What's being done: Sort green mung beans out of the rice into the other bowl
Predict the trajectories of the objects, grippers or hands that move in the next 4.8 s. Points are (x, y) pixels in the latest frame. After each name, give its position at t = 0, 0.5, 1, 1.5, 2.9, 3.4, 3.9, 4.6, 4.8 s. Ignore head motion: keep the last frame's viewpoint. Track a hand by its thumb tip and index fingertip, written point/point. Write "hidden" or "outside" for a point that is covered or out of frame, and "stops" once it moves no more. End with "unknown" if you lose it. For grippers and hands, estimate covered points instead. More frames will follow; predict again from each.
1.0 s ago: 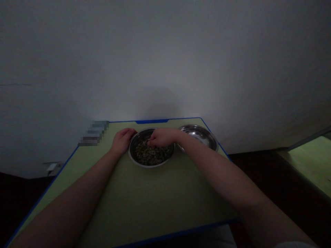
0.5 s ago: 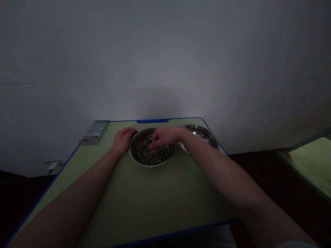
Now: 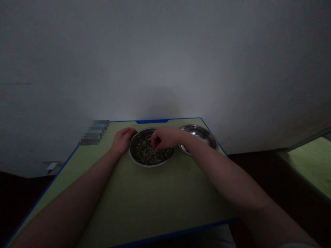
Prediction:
pinch of green mung beans: (155, 148) (155, 146) (190, 136) (184, 136) hidden hidden hidden hidden hidden
pinch of green mung beans: hidden hidden hidden hidden (157, 144) (158, 144) (190, 136) hidden hidden
right hand: (157, 150)/(155, 149) (157, 148)/(154, 148) (192, 136)/(188, 138) (184, 136)/(183, 138) (156, 145)/(156, 148) (158, 147)/(157, 145) (188, 138)/(190, 138) (175, 146)/(173, 147) (164, 151)/(162, 153)

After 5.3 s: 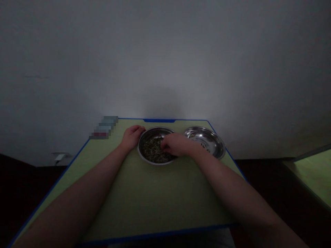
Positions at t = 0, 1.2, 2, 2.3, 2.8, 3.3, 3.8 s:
pinch of green mung beans: hidden hidden hidden (164, 146) (200, 138) (201, 138) hidden
right hand: (166, 150)/(162, 151) (173, 148)/(168, 150) (166, 151)/(162, 153) (169, 149)/(166, 151) (199, 138)/(200, 140) (199, 139)/(201, 141) (168, 151)/(163, 152)

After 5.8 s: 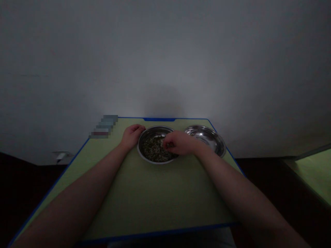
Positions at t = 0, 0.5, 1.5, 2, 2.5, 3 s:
pinch of green mung beans: (164, 147) (173, 143) (208, 131) (207, 135) hidden hidden
right hand: (169, 149)/(166, 151) (173, 145)/(175, 147) (206, 131)/(209, 133) (204, 137)/(207, 135) (176, 144)/(176, 144) (168, 148)/(165, 147)

